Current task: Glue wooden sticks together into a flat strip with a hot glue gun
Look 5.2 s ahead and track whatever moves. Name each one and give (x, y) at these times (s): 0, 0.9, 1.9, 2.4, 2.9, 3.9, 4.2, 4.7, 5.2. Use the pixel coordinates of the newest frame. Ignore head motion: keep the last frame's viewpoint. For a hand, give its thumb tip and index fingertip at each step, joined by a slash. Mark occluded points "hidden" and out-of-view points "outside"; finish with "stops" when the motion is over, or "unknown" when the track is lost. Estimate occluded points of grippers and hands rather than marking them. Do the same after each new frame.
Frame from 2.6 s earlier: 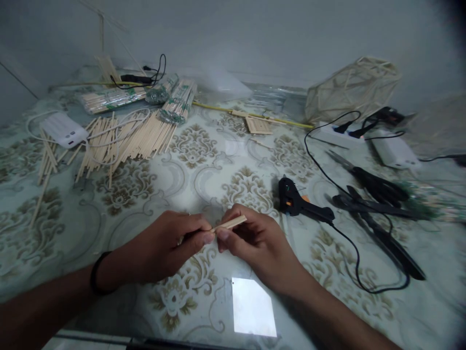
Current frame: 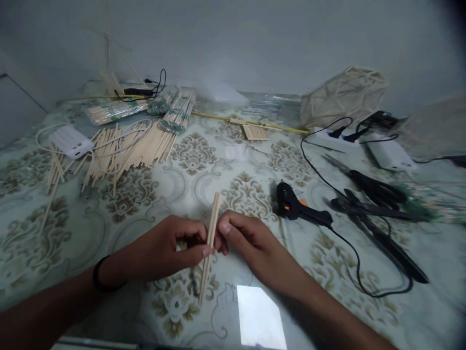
pair of wooden sticks: (210, 243) (232, 213) (221, 189) (221, 189) (220, 195) (232, 201) (231, 197) (235, 201) (235, 202)
black hot glue gun: (293, 205) (293, 205) (299, 199) (303, 189) (289, 219) (268, 240) stops
left hand: (212, 247)/(203, 256) (203, 228)/(199, 235) (201, 212)/(199, 225) (196, 210)/(196, 222) (197, 220)/(204, 212) (200, 213)/(205, 221) (202, 217)/(206, 230) (205, 222)/(205, 239) (207, 223)/(208, 235)
right hand: (215, 221)/(219, 249) (250, 202)/(257, 216) (300, 211)/(309, 203) (300, 205)/(300, 193) (252, 215)/(263, 227) (234, 237)/(248, 247) (234, 235)/(249, 245) (232, 235)/(251, 246) (238, 235)/(252, 246)

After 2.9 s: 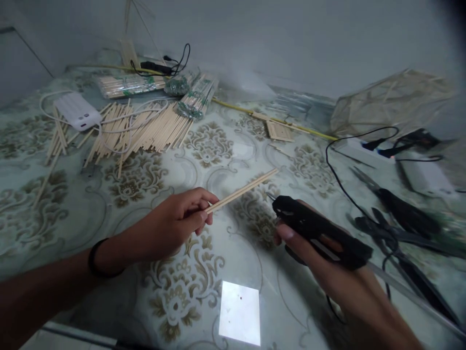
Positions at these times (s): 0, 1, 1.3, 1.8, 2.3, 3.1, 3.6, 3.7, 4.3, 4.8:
pair of wooden sticks: (239, 193) (253, 202) (253, 197) (257, 202) (256, 204) (254, 205) (254, 204) (252, 203) stops
black hot glue gun: (319, 232) (292, 254) (293, 253) (287, 252) (290, 252) (288, 253) (290, 251) (290, 250) (292, 247) (294, 246)
left hand: (209, 217)/(217, 209) (213, 210)/(217, 220) (216, 214)/(216, 229) (218, 221)/(215, 239) (221, 222)/(219, 236) (221, 221)/(221, 234) (219, 222)/(220, 235) (219, 221)/(219, 234) stops
right hand: (273, 221)/(282, 236) (250, 242)/(266, 257) (251, 240)/(269, 255) (247, 240)/(270, 257) (253, 241)/(270, 256) (254, 241)/(278, 259) (257, 238)/(279, 257) (257, 238)/(280, 257) (258, 235)/(279, 254) (259, 234)/(278, 251)

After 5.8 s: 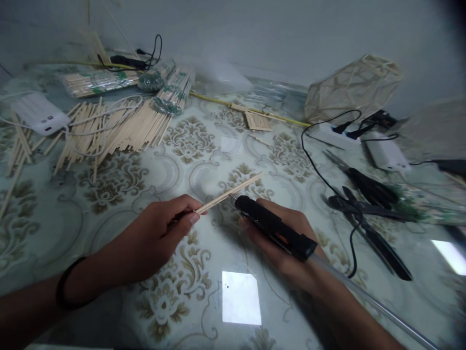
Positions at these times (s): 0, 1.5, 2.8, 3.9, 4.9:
black hot glue gun: (275, 227) (288, 221) (307, 213) (314, 211) (321, 206)
right hand: (241, 220)/(265, 237) (248, 213)/(273, 232) (260, 205)/(282, 225) (267, 202)/(278, 218) (271, 201)/(271, 199)

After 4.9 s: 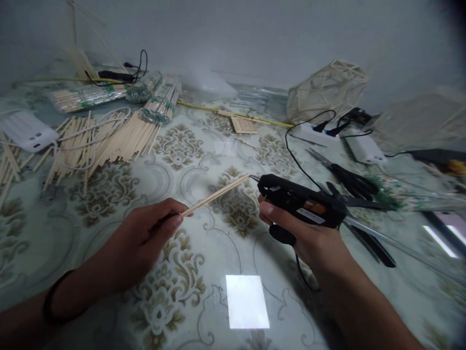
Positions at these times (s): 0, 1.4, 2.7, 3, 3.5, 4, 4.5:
pair of wooden sticks: (214, 196) (223, 220) (222, 223) (226, 224) (237, 248) (245, 257) (248, 263)
black hot glue gun: (300, 203) (226, 211) stops
left hand: (181, 215)/(187, 227) (182, 222)/(173, 245) (187, 225)/(200, 217) (186, 224)/(198, 222) (197, 241)/(201, 248) (201, 248)/(202, 261) (205, 249)/(204, 263)
right hand: (255, 202)/(258, 200) (256, 220)/(261, 206) (255, 220)/(258, 217) (254, 223)/(256, 215) (223, 253)/(223, 244) (222, 256)/(228, 262) (224, 262)/(237, 267)

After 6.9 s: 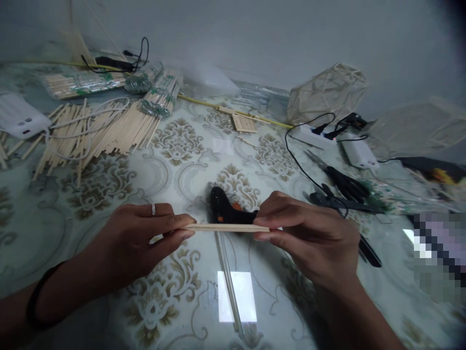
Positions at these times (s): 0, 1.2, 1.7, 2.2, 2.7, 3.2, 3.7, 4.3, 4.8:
pair of wooden sticks: (226, 227) (199, 173) (206, 181) (213, 190) (214, 187) stops
black hot glue gun: (225, 208) (256, 180) (302, 198) (292, 204) (276, 211) (268, 218) (262, 222) (260, 223) (260, 231)
left hand: (185, 226)/(196, 227) (173, 199)/(175, 213) (178, 208)/(179, 223) (183, 213)/(183, 231) (183, 215)/(184, 231) (185, 216)/(188, 232) (186, 216)/(190, 232) (191, 220)/(196, 228) (185, 225)/(196, 237)
right hand: (249, 230)/(255, 227) (257, 201)/(258, 182) (270, 203)/(259, 217) (260, 209)/(251, 217) (245, 216)/(238, 218) (235, 220)/(236, 223) (229, 226)/(232, 228) (227, 228)/(234, 233) (226, 233)/(232, 237)

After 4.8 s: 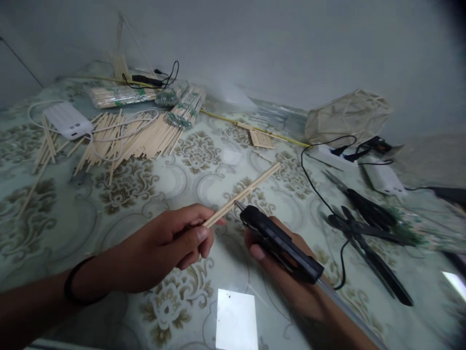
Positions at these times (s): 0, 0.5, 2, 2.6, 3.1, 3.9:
black hot glue gun: (280, 244) (277, 246) (270, 245) (274, 243) (267, 246) (271, 237)
left hand: (208, 229)/(216, 242) (212, 234)/(216, 246) (209, 238)/(229, 222) (209, 235)/(217, 247) (213, 234)/(216, 245) (212, 235)/(214, 242)

